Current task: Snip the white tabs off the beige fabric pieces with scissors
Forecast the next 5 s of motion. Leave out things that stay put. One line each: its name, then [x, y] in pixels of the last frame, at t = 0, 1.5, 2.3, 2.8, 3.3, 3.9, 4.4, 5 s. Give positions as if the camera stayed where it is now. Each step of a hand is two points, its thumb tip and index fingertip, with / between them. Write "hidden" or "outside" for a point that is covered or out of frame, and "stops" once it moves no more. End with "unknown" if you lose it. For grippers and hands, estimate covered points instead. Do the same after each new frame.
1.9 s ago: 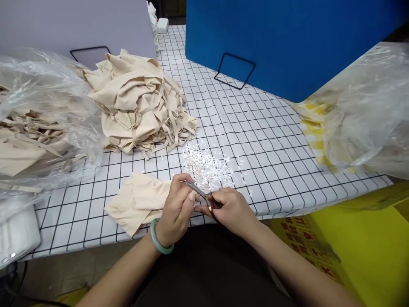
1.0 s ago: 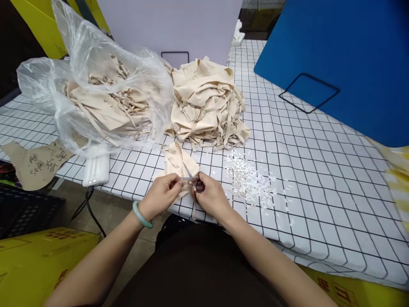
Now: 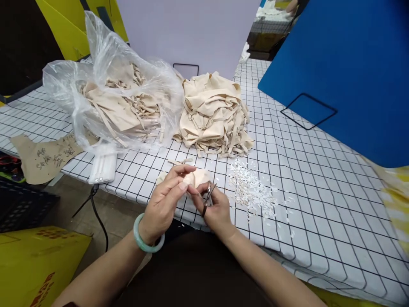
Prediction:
metal scissors with brown handles: [209, 195] [227, 206] [271, 204] [209, 143] [216, 87] [186, 133] [221, 187] [189, 179]
beige fabric piece with straps: [190, 179] [198, 179] [204, 184] [197, 138] [206, 96] [212, 95] stops
left hand: [187, 181]/[199, 193] [219, 197]/[225, 211] [218, 191]/[212, 193] [201, 138]/[202, 143] [210, 102]/[211, 95] [158, 119]/[157, 118] [196, 205]/[208, 199] [170, 186]/[172, 188]
right hand: [194, 192]/[197, 193] [213, 213]/[235, 222] [245, 206]/[259, 200] [210, 145]/[207, 142] [207, 96]/[209, 97] [172, 133]/[179, 133] [204, 189]/[210, 188] [181, 185]/[181, 182]

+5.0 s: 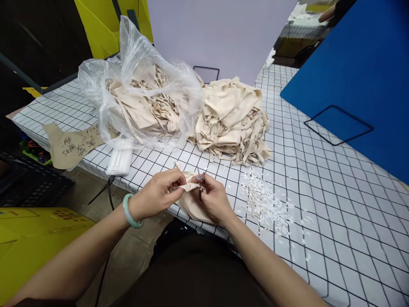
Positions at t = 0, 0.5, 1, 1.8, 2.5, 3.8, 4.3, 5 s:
metal scissors with brown handles: [201, 182] [231, 194] [237, 209] [238, 215] [254, 220] [216, 189] [227, 181] [215, 188]
beige fabric piece with straps: [193, 196] [202, 187] [207, 190] [207, 186] [215, 188] [203, 198] [207, 178] [211, 180]
left hand: [183, 187]/[185, 189] [206, 193]/[211, 202] [222, 189]/[227, 204] [232, 203]/[239, 215] [252, 209]/[259, 222] [191, 173]/[197, 176] [203, 185]/[212, 202] [207, 176]/[211, 191]
right hand: [193, 188]/[193, 184] [218, 194]/[222, 194] [218, 216]/[226, 213] [222, 223]/[239, 230] [241, 222]/[262, 242] [199, 189]/[204, 181] [209, 178]/[213, 176] [195, 198]/[199, 197]

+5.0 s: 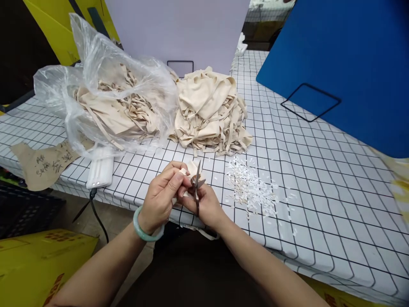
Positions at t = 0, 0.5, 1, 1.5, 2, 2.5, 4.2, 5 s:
metal scissors with brown handles: [196, 185] [218, 204] [218, 204] [219, 207] [245, 209] [199, 206] [210, 203] [210, 203]
beige fabric piece with straps: [189, 177] [192, 181] [193, 181] [193, 181] [206, 184] [194, 188] [196, 98] [196, 98]
left hand: [182, 175]/[189, 189] [209, 191]/[211, 209] [212, 195]/[215, 211] [214, 197]/[218, 211] [252, 200]/[249, 217] [190, 202]/[200, 199] [218, 181]/[212, 181] [105, 113]/[103, 113]
right hand: [175, 199]/[182, 196] [207, 215]/[225, 217] [208, 216]/[230, 220] [209, 214]/[233, 221] [238, 211]/[256, 229] [206, 212]/[203, 208] [218, 205]/[207, 195] [107, 107]/[109, 108]

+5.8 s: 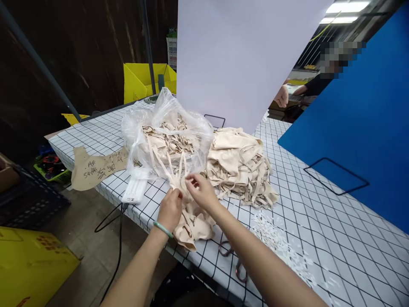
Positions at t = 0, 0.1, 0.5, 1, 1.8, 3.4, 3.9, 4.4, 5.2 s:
metal scissors with brown handles: [235, 256] [235, 256] [235, 256] [235, 256] [235, 256] [235, 256] [235, 256] [235, 256] [250, 255]
bunch of beige fabric pieces: [190, 220] [191, 218] [188, 209] [181, 198] [179, 197] [183, 217] [175, 201] stops
beige fabric piece with straps: hidden hidden hidden hidden hidden [223, 188] [221, 216] [220, 233] [198, 234]
left hand: [178, 199]/[185, 199] [178, 194]/[184, 190] [169, 178]/[174, 170] [183, 186]/[193, 186] [223, 205]/[223, 214] [200, 135]/[232, 155] unknown
right hand: [187, 185]/[185, 180] [180, 174]/[180, 168] [207, 186]/[203, 182] [239, 231]/[235, 234] [210, 199]/[205, 186] [209, 211]/[206, 197] [228, 206]/[218, 190] [216, 230]/[211, 235] [260, 278]/[262, 290]

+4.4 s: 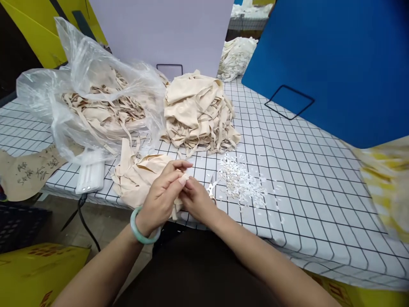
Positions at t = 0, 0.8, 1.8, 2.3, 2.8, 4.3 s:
metal scissors with brown handles: [212, 188] [217, 194] [230, 187] [249, 186] [245, 185] [244, 205]
beige fabric piece with straps: [176, 189] [160, 198] [181, 201] [185, 196] [183, 196] [191, 193]
left hand: [184, 176]/[191, 189] [200, 184]/[200, 196] [233, 187]/[234, 200] [223, 186]/[232, 202] [224, 184]/[231, 203] [228, 193]/[230, 209]
right hand: [178, 188]/[174, 193] [224, 208]/[226, 216] [227, 200]/[224, 191] [218, 194]/[226, 187] [215, 195]/[223, 187] [222, 216]/[240, 221]

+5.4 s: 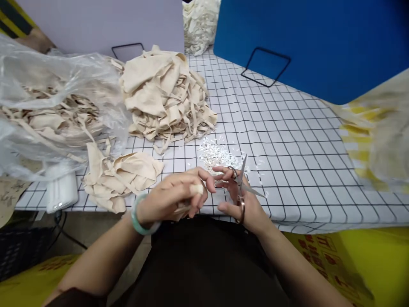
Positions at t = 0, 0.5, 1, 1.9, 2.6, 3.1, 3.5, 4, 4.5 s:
metal scissors with brown handles: [240, 185] [198, 164] [191, 181] [173, 190] [188, 166] [182, 185] [199, 193] stops
beige fabric piece with straps: [192, 193] [161, 183] [166, 190] [156, 198] [161, 188] [164, 184] [177, 183] [178, 181] [178, 178]
left hand: [201, 183]/[195, 207] [154, 141]/[154, 148] [150, 188]/[151, 193] [151, 181]/[145, 187] [155, 187]/[152, 195] [166, 182]/[177, 192] [173, 181]/[183, 189] [176, 185]/[183, 194] [177, 186]/[186, 195]
right hand: [214, 202]/[222, 180] [178, 177]/[189, 170] [173, 186]/[183, 175] [160, 195]/[168, 184] [168, 178]/[177, 169] [159, 199]/[172, 188] [184, 208]/[200, 201] [183, 208]/[204, 206] [182, 203]/[204, 207]

